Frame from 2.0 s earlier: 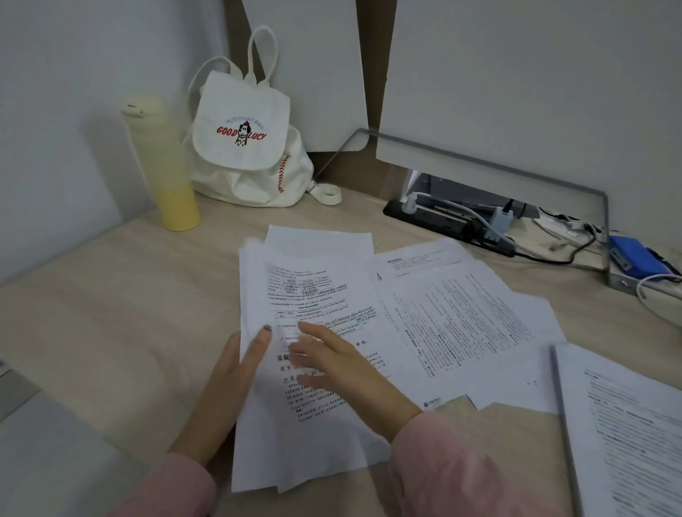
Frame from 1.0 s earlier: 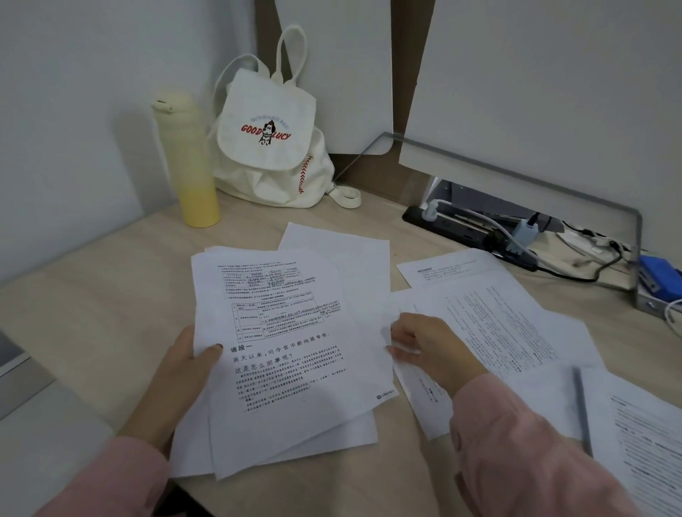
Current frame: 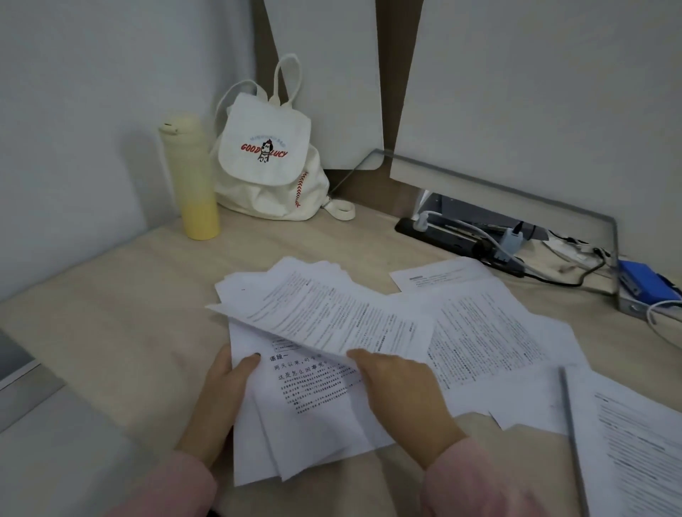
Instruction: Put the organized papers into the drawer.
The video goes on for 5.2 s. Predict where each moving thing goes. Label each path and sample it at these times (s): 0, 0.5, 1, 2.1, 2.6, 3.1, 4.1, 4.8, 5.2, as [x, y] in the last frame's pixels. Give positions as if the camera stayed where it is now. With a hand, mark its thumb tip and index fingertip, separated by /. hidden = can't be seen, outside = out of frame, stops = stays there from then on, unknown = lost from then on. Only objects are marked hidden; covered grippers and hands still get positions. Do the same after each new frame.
stack of printed papers: [304, 384] [314, 383] [280, 364] [302, 370] [304, 367] [288, 379] [311, 369] stops
printed paper sheet: [330, 311] [318, 306] [385, 405] [305, 362] [306, 360] [290, 378] hidden hidden hidden
printed paper sheet: [480, 341] [480, 341] [480, 341] [474, 341] [442, 314] [315, 295] [311, 350] stops
small bunch of loose printed sheets: [538, 362] [538, 362] [538, 362] [538, 362] [538, 362] [538, 362] [467, 328] [461, 351] [462, 348]
left hand: [260, 350]/[261, 330] [260, 353]/[264, 334] [269, 354]/[277, 343] [241, 337]/[239, 342] [242, 343]/[239, 333] [250, 333]/[254, 325] [245, 349]/[250, 331] stops
right hand: [359, 400]/[348, 374] [388, 347]/[377, 343] [452, 335]/[440, 341] [455, 402]/[457, 369] [452, 323]/[441, 331] [317, 303]/[303, 294] [446, 354]/[451, 327] [450, 427]/[442, 354] [454, 419]/[443, 343]

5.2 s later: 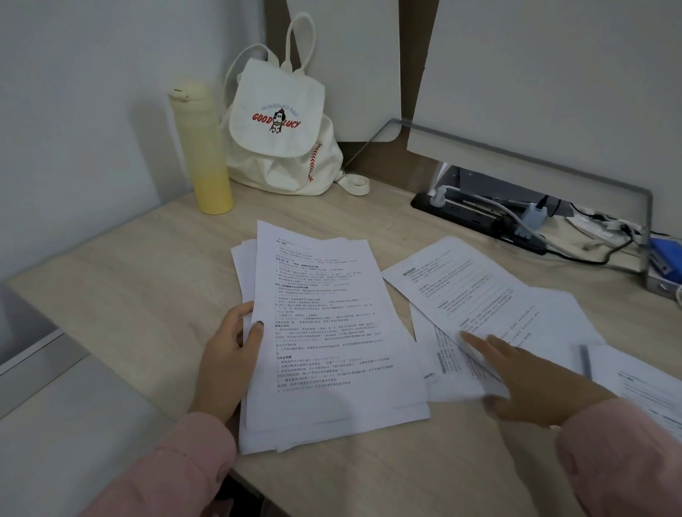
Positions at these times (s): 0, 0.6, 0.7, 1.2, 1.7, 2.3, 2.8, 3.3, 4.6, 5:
stack of printed papers: [328, 346] [321, 343] [307, 344] [336, 333] [335, 336] [344, 339] [401, 309] [441, 249] [500, 283] [651, 443]
printed paper sheet: [330, 325] [324, 332] [303, 334] hidden hidden hidden hidden hidden hidden hidden
small bunch of loose printed sheets: [490, 320] [417, 302] [377, 310] [325, 291] [325, 308] [336, 351] [423, 326] hidden hidden hidden
left hand: [261, 322]/[266, 302] [263, 320]/[278, 314] [272, 318]/[283, 314] [262, 318]/[265, 325] [262, 315]/[265, 326] [279, 300]/[269, 300] [335, 302]/[335, 270] [366, 268]/[359, 232] [415, 309]/[422, 281] [565, 386]/[568, 360]
right hand: [473, 394]/[463, 319] [415, 280]/[402, 271] [370, 281]/[356, 277] [270, 356]/[285, 303] [294, 365]/[296, 372] [355, 405]/[340, 404] [460, 315]/[474, 297] [523, 291]/[516, 271] [559, 356]/[545, 325] outside

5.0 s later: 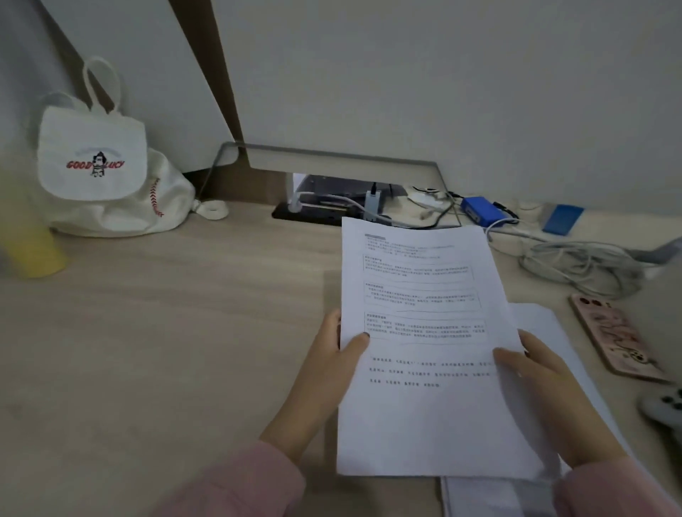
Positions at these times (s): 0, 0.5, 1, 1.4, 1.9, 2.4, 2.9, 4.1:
stack of printed papers: [432, 352] [521, 410] [421, 383] [358, 393] [349, 308] [363, 244] [364, 262] [362, 249]
thick pile of documents: [543, 426] [537, 441] [423, 398] [357, 403] hidden hidden hidden hidden
left hand: [366, 330]/[369, 309] [461, 386]/[479, 368] [373, 353]/[355, 323] [304, 357]/[312, 335] [290, 290]/[292, 280] [289, 254]/[287, 222] [276, 130]/[281, 175] [375, 134]/[347, 140]
right hand: [498, 358]/[484, 346] [595, 426]/[570, 402] [493, 380]/[484, 378] [415, 366]/[400, 361] [403, 298]/[397, 265] [420, 268]/[415, 239] [423, 292]/[408, 270] [427, 333]/[422, 325]

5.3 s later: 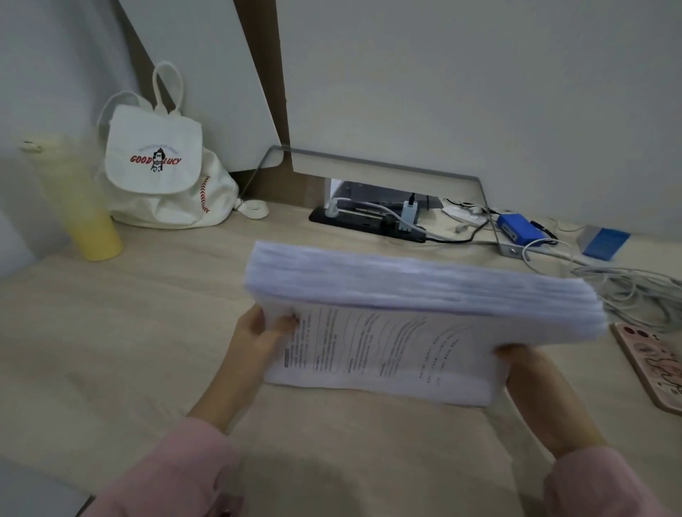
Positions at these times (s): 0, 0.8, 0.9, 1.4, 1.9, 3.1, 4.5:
stack of printed papers: [405, 330] [386, 310] [377, 307] [369, 301] [381, 287] outside outside
left hand: [299, 321]/[305, 303] [307, 293]/[313, 281] [325, 306]/[319, 287] [303, 290]/[300, 256] [301, 303]/[296, 288] outside outside
right hand: [489, 349]/[473, 325] [447, 346]/[448, 316] [422, 364]/[424, 324] [440, 320]/[424, 287] [435, 340]/[421, 324] outside outside

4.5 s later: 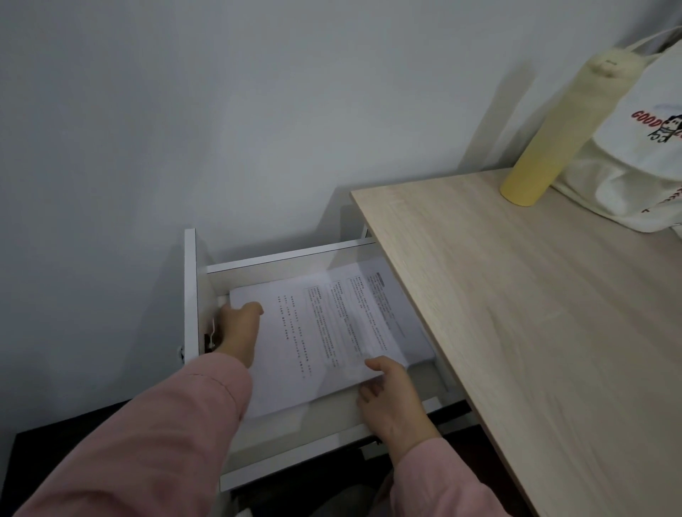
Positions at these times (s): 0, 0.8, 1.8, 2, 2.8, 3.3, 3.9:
left hand: [260, 312]/[243, 310] [287, 339]/[252, 314] [306, 344]/[271, 298] [308, 352]/[270, 298] [305, 344]/[264, 297] [260, 310]/[229, 265] [267, 293]/[253, 325]
right hand: [358, 368]/[354, 360] [385, 355]/[404, 330] [346, 301]/[354, 275] [349, 288]/[362, 265] [353, 278]/[371, 267] [348, 282]/[340, 256] [482, 330]/[472, 294]

